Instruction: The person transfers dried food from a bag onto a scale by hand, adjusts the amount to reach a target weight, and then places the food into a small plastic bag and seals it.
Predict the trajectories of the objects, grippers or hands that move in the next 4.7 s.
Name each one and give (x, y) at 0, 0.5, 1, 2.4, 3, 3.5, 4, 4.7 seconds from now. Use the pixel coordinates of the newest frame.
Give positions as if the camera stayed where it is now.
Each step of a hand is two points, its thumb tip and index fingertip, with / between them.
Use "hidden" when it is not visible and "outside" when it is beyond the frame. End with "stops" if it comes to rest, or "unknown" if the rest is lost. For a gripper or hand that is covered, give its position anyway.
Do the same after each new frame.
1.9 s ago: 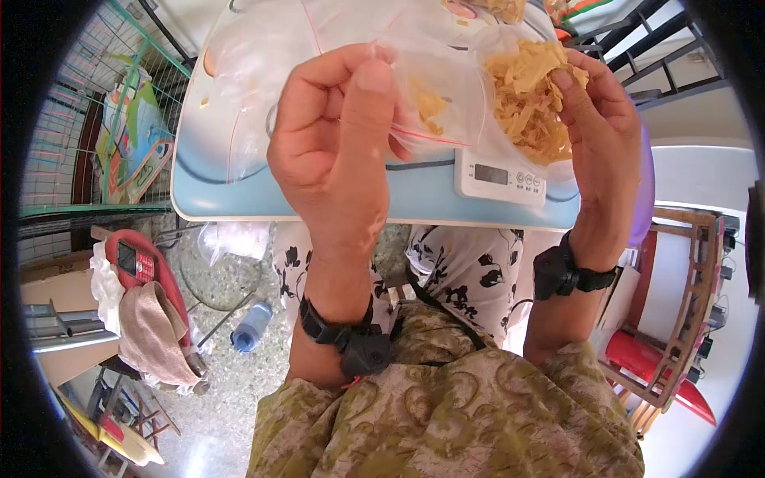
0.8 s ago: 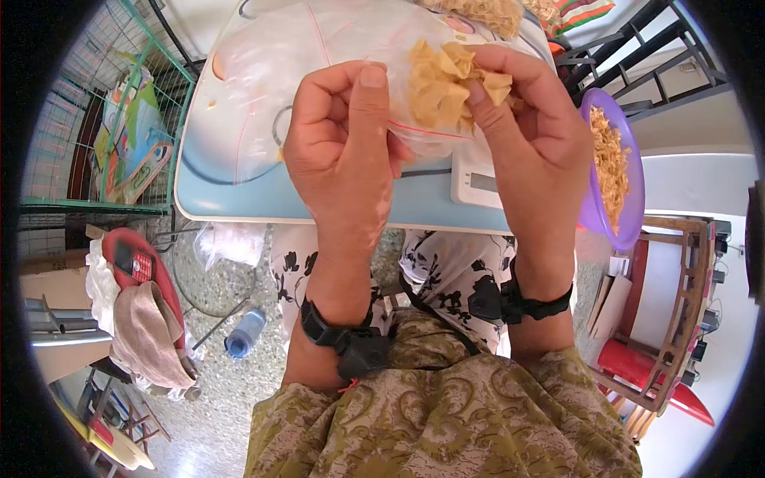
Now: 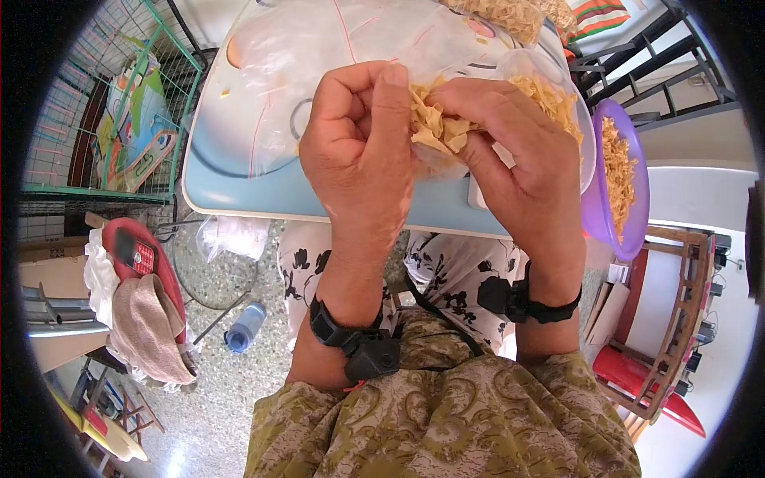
small clear zip bag: (436, 146) (439, 155) (428, 154) (447, 160) (431, 144) (432, 155) (426, 128) (425, 149)
handful of dried yellow strips: (436, 122) (439, 129) (433, 118) hidden (430, 114) (425, 111) (419, 107) hidden
left hand: (394, 68)/(397, 77) (408, 73)/(405, 73) (389, 65)/(390, 73) (431, 80)/(432, 80) (396, 66)/(401, 66) (411, 69)/(411, 68) (393, 65)/(396, 67) (405, 70)/(407, 66)
right hand: (473, 129)/(451, 99) (473, 135)/(444, 102) (455, 129)/(446, 84) (441, 118)/(445, 107) (451, 137)/(440, 91) (433, 120)/(427, 108) (447, 118)/(444, 95) (425, 168)/(409, 109)

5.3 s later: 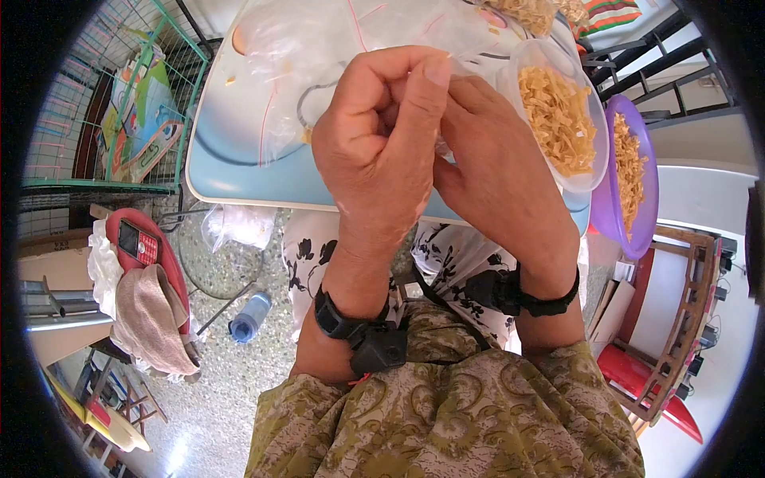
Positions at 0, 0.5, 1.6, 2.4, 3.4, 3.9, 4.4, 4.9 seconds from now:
small clear zip bag: (443, 139) (435, 114) (427, 107) (439, 116) (479, 125) (484, 129) (487, 143) (470, 180)
handful of dried yellow strips: hidden (424, 73) (416, 75) (435, 116) (472, 123) (488, 134) (482, 134) (475, 172)
left hand: (436, 65)/(434, 64) (398, 54)/(403, 53) (388, 45)/(392, 44) (399, 44)/(404, 46) (439, 48)/(426, 33) (466, 102)/(433, 82) (487, 88)/(463, 89) (487, 126)/(467, 121)
right hand: (437, 142)/(423, 101) (432, 148)/(419, 100) (430, 143)/(420, 107) (468, 93)/(455, 58) (527, 109)/(526, 99) (543, 108)/(545, 100) (507, 216)/(508, 179) (473, 210)/(466, 189)

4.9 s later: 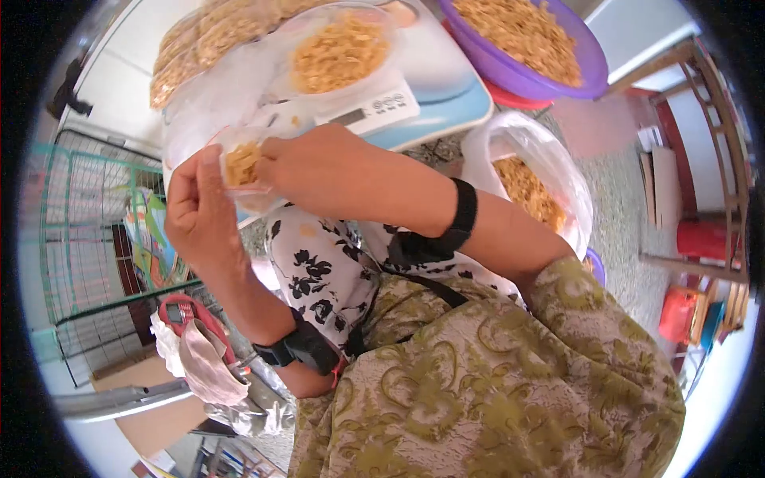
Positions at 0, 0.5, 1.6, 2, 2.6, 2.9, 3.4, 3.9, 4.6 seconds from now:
small clear zip bag: (244, 171) (224, 191) (236, 164) (243, 153) (228, 159) (210, 167) (242, 153) (236, 153) (249, 160)
handful of dried yellow strips: (243, 165) (229, 198) (232, 162) (238, 153) (223, 160) (204, 168) (239, 162) (235, 166) (252, 183)
handful of dried yellow strips: hidden hidden hidden hidden (277, 47) (284, 74) (284, 74) (278, 51) (308, 79)
left hand: (210, 149)/(217, 148) (184, 183)/(190, 183) (179, 149)/(189, 154) (194, 132)/(203, 134) (183, 142)/(192, 141) (167, 151)/(177, 149) (205, 132)/(214, 131) (198, 136)/(208, 132) (206, 128)/(214, 126)
right hand: (296, 178)/(284, 169) (270, 228)/(270, 210) (349, 41)/(342, 8) (328, 72)/(296, 40) (317, 43)/(302, 28) (326, 54)/(319, 33) (332, 89)/(301, 55) (315, 46)/(308, 32) (335, 64)/(331, 56)

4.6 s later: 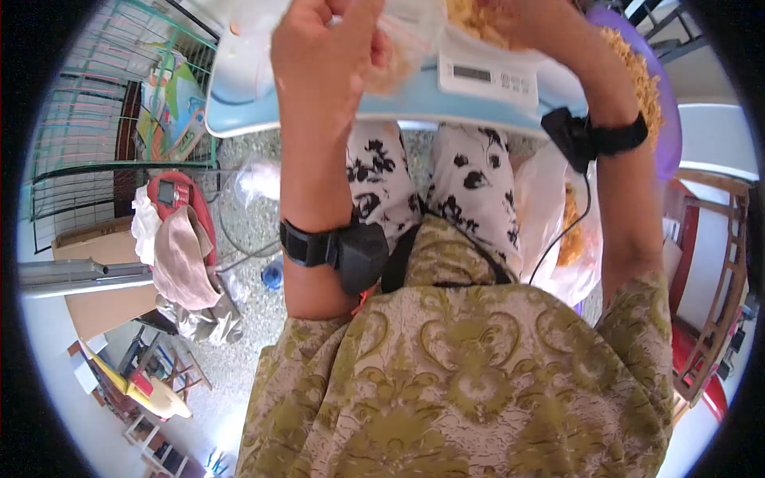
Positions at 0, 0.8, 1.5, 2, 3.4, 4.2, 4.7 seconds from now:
small clear zip bag: (400, 42) (412, 21) (416, 17) (412, 14) (401, 38) (372, 44) (361, 26)
handful of dried yellow strips: (488, 12) outside outside outside outside (353, 2) (346, 5)
left hand: outside outside outside outside/(379, 1) outside/(369, 1) outside/(348, 2) (311, 1)/(315, 7)
right hand: (501, 15)/(497, 6) outside outside outside (427, 12)/(426, 2) (391, 19)/(387, 5) outside

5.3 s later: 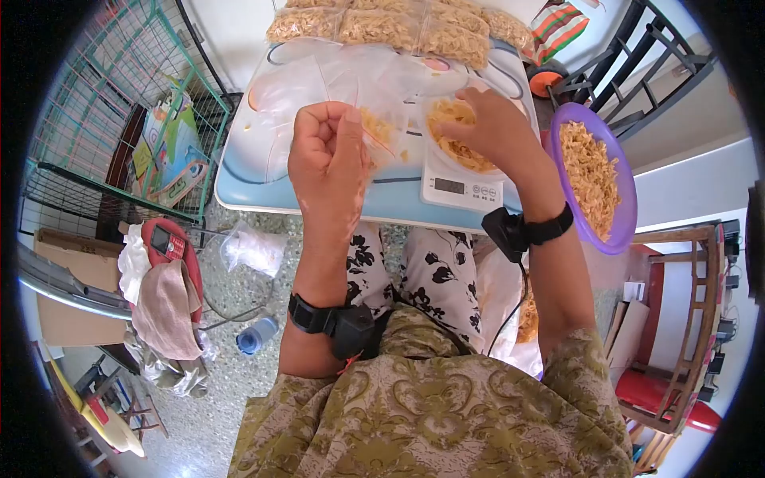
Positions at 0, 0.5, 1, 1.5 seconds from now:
small clear zip bag: (382, 129) (379, 131) (388, 135) (405, 141)
handful of dried yellow strips: (377, 127) (374, 128) (384, 129) (404, 134)
handful of dried yellow strips: (457, 117) (469, 112) (495, 93) (499, 87)
left hand: (353, 107)/(354, 111) (350, 111)/(351, 115) (360, 113)/(361, 115) (375, 116)/(376, 118)
right hand: (448, 124)/(463, 95) (467, 111)/(471, 100) (513, 92)/(505, 89) (524, 90)/(512, 80)

